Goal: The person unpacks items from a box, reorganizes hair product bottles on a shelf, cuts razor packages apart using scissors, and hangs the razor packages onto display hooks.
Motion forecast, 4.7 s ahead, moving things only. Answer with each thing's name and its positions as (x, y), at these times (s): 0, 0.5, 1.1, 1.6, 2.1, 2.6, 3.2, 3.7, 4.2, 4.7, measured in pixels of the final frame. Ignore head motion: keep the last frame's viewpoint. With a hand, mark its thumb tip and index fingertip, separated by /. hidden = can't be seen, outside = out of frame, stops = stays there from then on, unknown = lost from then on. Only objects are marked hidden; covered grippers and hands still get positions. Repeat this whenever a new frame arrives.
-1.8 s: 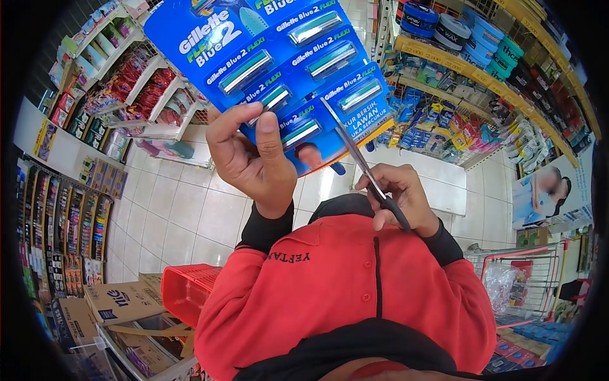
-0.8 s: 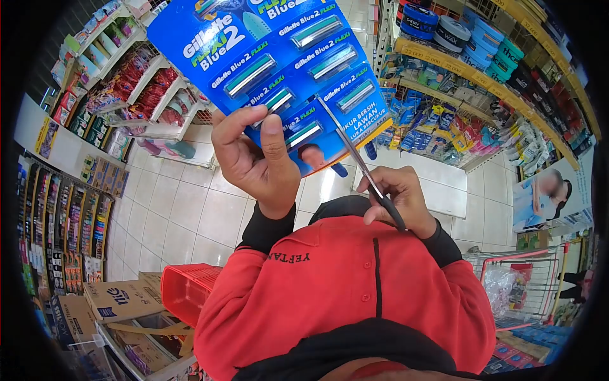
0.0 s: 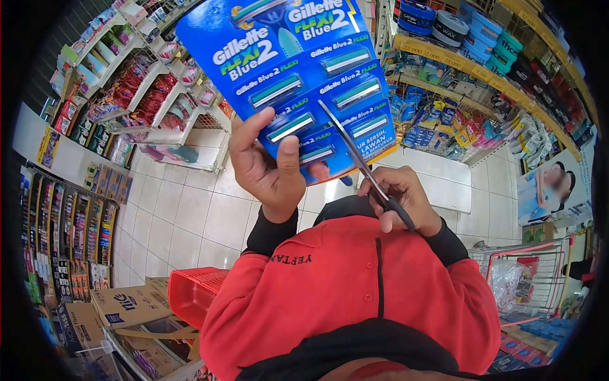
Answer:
wide blue Gillette razor card: (299, 78) (300, 77) (310, 79) (319, 80) (318, 82) (308, 83) (310, 83) (305, 81) (309, 92) (337, 128)
black-handled scissors: (368, 170) (367, 167) (371, 167) (377, 171) (375, 171) (373, 173) (379, 171) (372, 166) (427, 146) (411, 124)
left hand: (290, 136)/(258, 110) (299, 134)/(273, 106) (313, 135)/(284, 105) (320, 138)/(293, 108) (320, 139)/(293, 111) (312, 141)/(280, 113) (314, 146)/(291, 131) (297, 137)/(254, 113) (296, 138)/(258, 109) (328, 162)/(310, 128)
right hand: (382, 232)/(367, 194) (365, 223)/(363, 184) (375, 228)/(366, 187) (381, 233)/(371, 190) (370, 222)/(371, 190) (380, 231)/(369, 195) (428, 216)/(369, 202) (411, 211)/(376, 194) (411, 194)/(406, 158) (380, 158)/(388, 130)

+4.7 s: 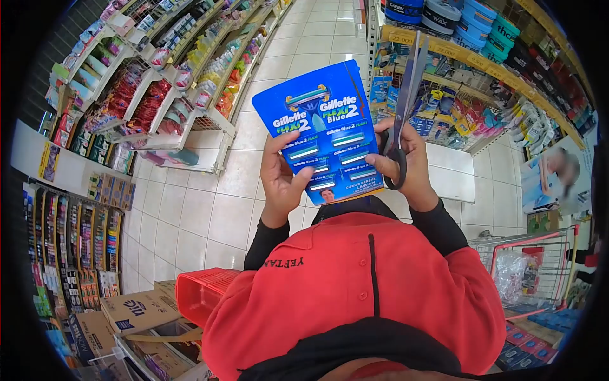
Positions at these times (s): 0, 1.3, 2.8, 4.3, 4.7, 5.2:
wide blue Gillette razor card: (321, 131) (286, 122) (294, 118) (433, 228) (392, 248) (460, 237)
black-handled scissors: (401, 122) (371, 184) (360, 177) (503, 248) (522, 271) (514, 256)
left hand: (313, 168)/(293, 133) (289, 137)/(267, 122) (291, 143)/(269, 125) (428, 214)/(429, 210) (388, 233)/(385, 233) (452, 213)/(445, 215)
right hand: (368, 160)/(376, 130) (378, 226)/(375, 186) (364, 218)/(362, 191) (490, 253)/(500, 245) (513, 272)/(520, 271) (503, 260)/(512, 251)

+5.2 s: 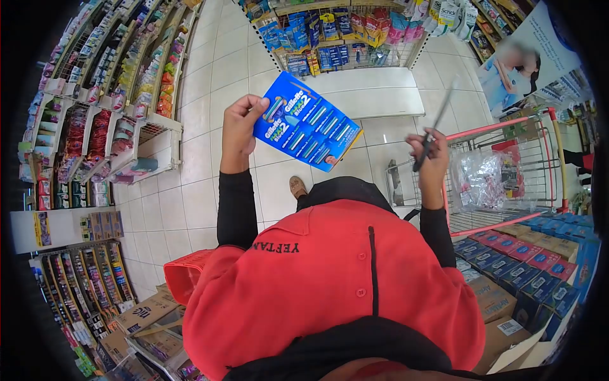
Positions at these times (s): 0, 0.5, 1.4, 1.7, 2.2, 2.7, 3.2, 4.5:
wide blue Gillette razor card: (304, 122) (316, 123) (327, 134) (335, 131) (350, 119) (354, 113) (340, 104) (330, 73)
black-handled scissors: (432, 133) (391, 119) (399, 116) (405, 113) (418, 108) (427, 117) (452, 129) (470, 148)
metal shopping cart with red trim: (490, 176) (490, 176) (490, 176) (490, 176) (490, 176) (490, 176) (472, 149) (449, 151)
left hand: (267, 100)/(266, 106) (267, 93)/(275, 95) (284, 118)/(279, 124) (294, 114)/(297, 118) (307, 99)/(317, 102) (329, 103)/(331, 103) (333, 98)/(333, 99) (326, 66)/(325, 64)
right hand: (413, 141)/(427, 128) (370, 137)/(378, 122) (376, 134)/(386, 121) (381, 130)/(391, 118) (395, 126)/(408, 115) (414, 132)/(426, 125) (445, 151)/(453, 138) (456, 140)/(465, 144)

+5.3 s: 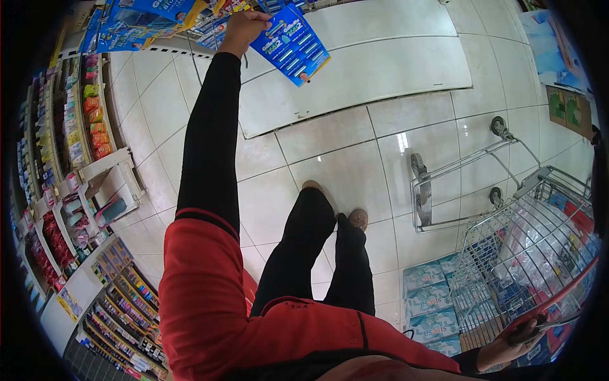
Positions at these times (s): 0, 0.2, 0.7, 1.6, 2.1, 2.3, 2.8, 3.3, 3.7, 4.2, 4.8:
wide blue Gillette razor card: (290, 45) (290, 44) (284, 51) (291, 60) (289, 142) (295, 137) (290, 137) (279, 141) (263, 110) (262, 115) (240, 97)
black-handled scissors: (540, 328) (541, 327) (540, 327) (493, 275) (342, 81) (335, 76) stops
narrow blue Gillette razor strip: hidden hidden hidden hidden hidden hidden hidden hidden (271, 37) (274, 49) (277, 34)
metal shopping cart with red trim: (522, 252) (523, 254) (524, 256) (534, 216) stops
left hand: (269, 24)/(269, 18) (267, 25)/(268, 19) (267, 20)/(263, 20) (270, 59)/(271, 56) (269, 140)/(266, 137) (278, 139)/(274, 138) (267, 137)/(265, 136) (240, 137)/(245, 134) (220, 113)/(227, 106) (217, 113)/(225, 106) (204, 77)/(208, 73)
right hand: (527, 325)/(540, 319) (530, 325)/(543, 317) (535, 327)/(542, 314) (492, 268)/(501, 266) (349, 91)/(353, 83) (341, 87)/(343, 80) outside outside (270, 25)/(261, 13) (276, 23)/(265, 15) (271, 23)/(264, 22)

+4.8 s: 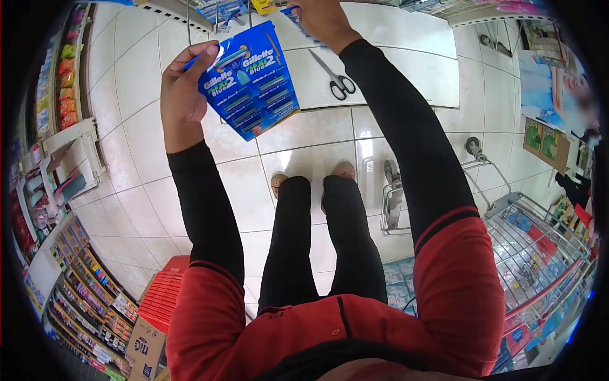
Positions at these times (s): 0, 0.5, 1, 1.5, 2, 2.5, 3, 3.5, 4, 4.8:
wide blue Gillette razor card: (246, 82) (292, 49) (291, 34) (313, 117) (305, 280) outside hidden hidden hidden hidden
narrow blue Gillette razor strip: (299, 19) (367, 135) (460, 264) (447, 318) (413, 356) outside outside hidden hidden hidden
metal shopping cart with red trim: (523, 259) (523, 259) (523, 259) (503, 319) (488, 375) outside outside stops
left hand: (210, 50)/(214, 45) (282, 12)/(278, 5) (287, 1)/outside (300, 102)/(298, 99) (294, 266)/(296, 263) outside unknown
right hand: (296, 6)/(287, 3) (372, 116)/(371, 112) (488, 285)/(494, 281) (472, 333)/(477, 332) (430, 354)/(433, 356) outside unknown

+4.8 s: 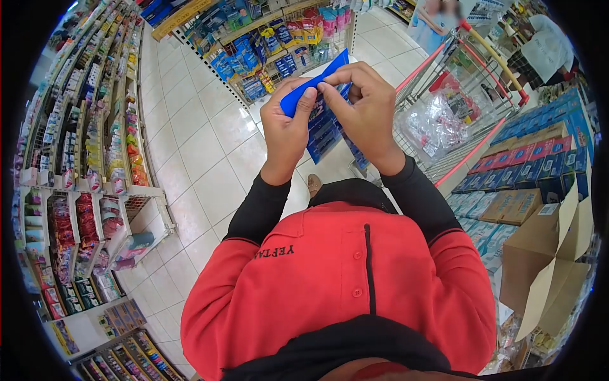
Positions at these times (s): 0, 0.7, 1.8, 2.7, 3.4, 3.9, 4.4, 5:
wide blue Gillette razor card: (320, 107) (320, 107) (349, 139) (385, 162) (396, 113) (391, 127) (462, 207) (413, 213)
narrow blue Gillette razor strip: (356, 150) (382, 132) (374, 108) (449, 142) (518, 281) (484, 359) hidden hidden
left hand: (313, 88)/(316, 85) (302, 68)/(305, 65) (358, 100)/(354, 100) (393, 125)/(392, 109) (385, 92)/(380, 55) (383, 96)/(389, 92) (460, 184)/(460, 172) (398, 202)/(398, 184)
right hand: (330, 88)/(335, 82) (344, 59)/(346, 53) (367, 8)/(369, 23) (489, 118)/(482, 112) (533, 301)/(532, 300) (499, 369)/(500, 367) (526, 294)/(526, 293) (521, 357)/(522, 353)

